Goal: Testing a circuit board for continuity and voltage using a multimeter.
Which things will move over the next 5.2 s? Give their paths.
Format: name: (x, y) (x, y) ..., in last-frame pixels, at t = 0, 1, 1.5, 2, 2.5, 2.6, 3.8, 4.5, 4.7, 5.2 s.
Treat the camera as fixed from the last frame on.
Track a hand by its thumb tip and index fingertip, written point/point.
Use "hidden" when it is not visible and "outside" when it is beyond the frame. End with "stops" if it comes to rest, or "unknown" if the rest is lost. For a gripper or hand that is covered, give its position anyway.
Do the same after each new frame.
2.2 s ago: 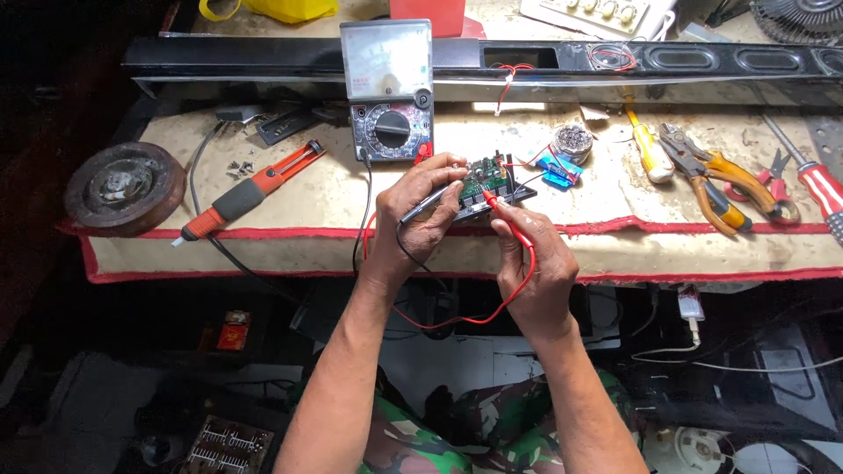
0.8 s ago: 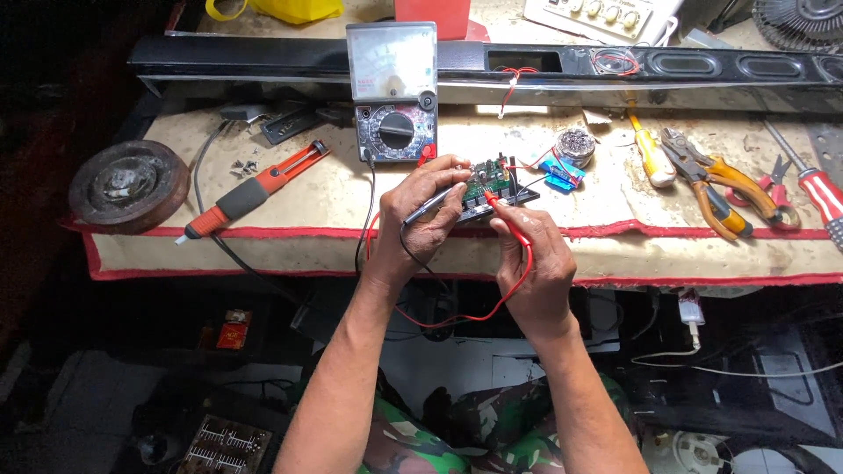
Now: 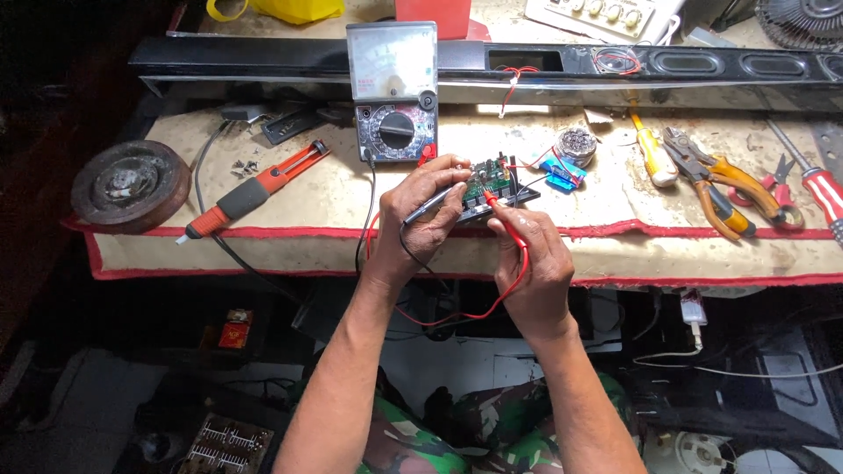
red multimeter probe: (506, 217) (521, 212) (519, 212) (521, 212) (519, 212) (520, 212) (530, 211) stops
right hand: (491, 218)/(490, 207) (518, 209)/(512, 201) (515, 210)/(510, 201) (517, 211)/(512, 202) (518, 212)/(513, 202) (519, 211)/(514, 203) (529, 208)/(521, 200) stops

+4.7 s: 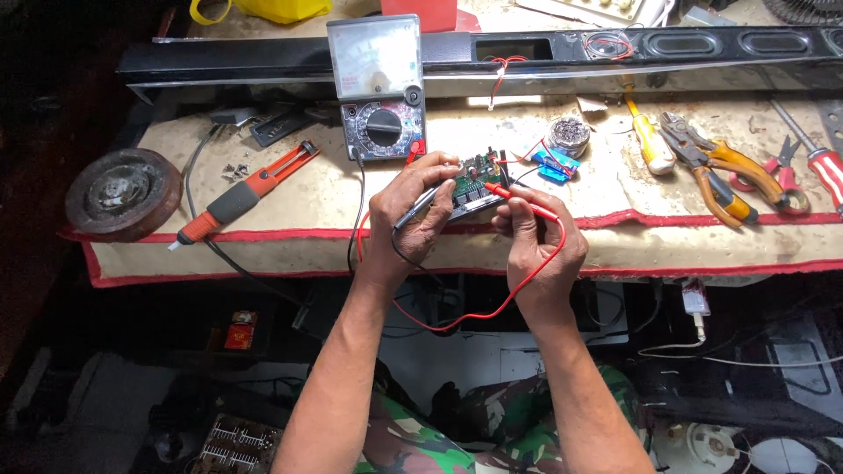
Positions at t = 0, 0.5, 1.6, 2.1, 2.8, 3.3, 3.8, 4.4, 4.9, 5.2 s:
green circuit board: (477, 182) (477, 182) (477, 182) (476, 185) (492, 183) (490, 178) (488, 185) (492, 185) (495, 180) (479, 185)
red multimeter probe: (520, 201) (521, 201) (520, 202) (526, 204) (405, 208) (439, 205) (470, 219) (448, 208) (435, 208) (425, 186)
black multimeter probe: (416, 205) (417, 206) (416, 206) (415, 207) (446, 187) (443, 194) (440, 201) (481, 214) (521, 228) (547, 236)
left hand: (456, 185)/(458, 170) (455, 184)/(458, 169) (455, 183)/(459, 169) (454, 184)/(458, 168) (441, 189)/(459, 160) (462, 202)/(460, 165) (466, 192)/(463, 164) (464, 196)/(467, 172) (459, 196)/(464, 176) (461, 179)/(459, 166)
right hand: (516, 197)/(510, 191) (516, 197)/(508, 191) (516, 197)/(508, 191) (526, 202)/(519, 191) (416, 243)/(396, 233) (435, 246)/(416, 227) (472, 235)/(457, 214) (444, 219)/(439, 200) (448, 214)/(455, 184) (501, 240)/(530, 194)

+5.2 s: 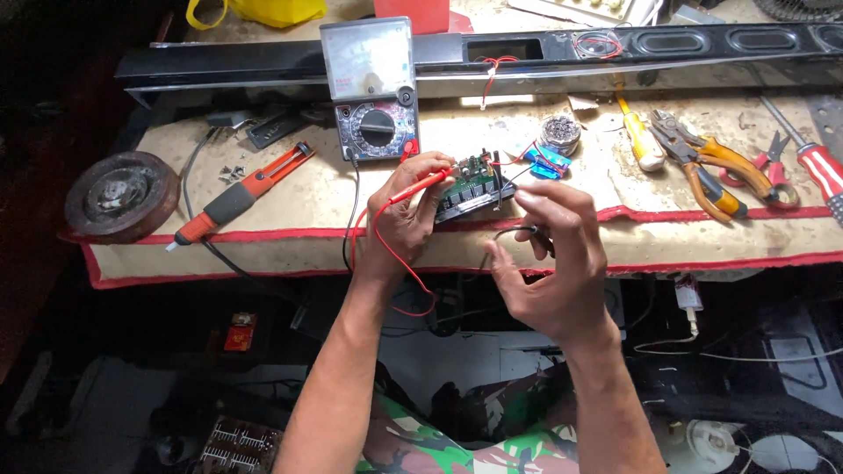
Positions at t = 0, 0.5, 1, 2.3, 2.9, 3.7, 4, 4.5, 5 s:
black multimeter probe: (537, 233) (569, 248) (564, 233) (536, 190) (522, 194) stops
right hand: (493, 238)/(519, 191) (556, 232)/(543, 223) (616, 240)/(570, 196) (528, 180)/(528, 182) (508, 185)/(511, 185) (499, 186)/(505, 183) (501, 186)/(505, 184) stops

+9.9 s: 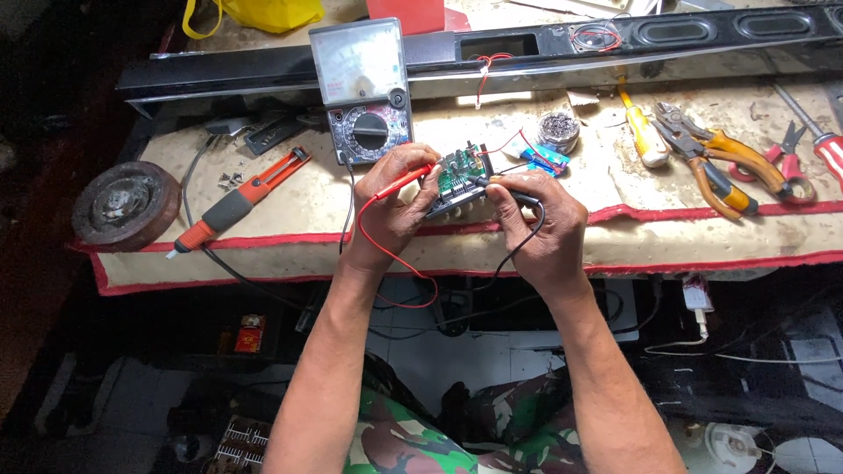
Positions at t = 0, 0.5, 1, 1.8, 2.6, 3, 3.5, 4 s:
black multimeter probe: (512, 194) (512, 194) (510, 193) (505, 198) (491, 215) (478, 219) stops
right hand: (491, 184)/(492, 181) (488, 186)/(490, 181) (487, 185)/(490, 182) (487, 191)/(490, 185) (473, 207)/(481, 201) (460, 212)/(466, 204) stops

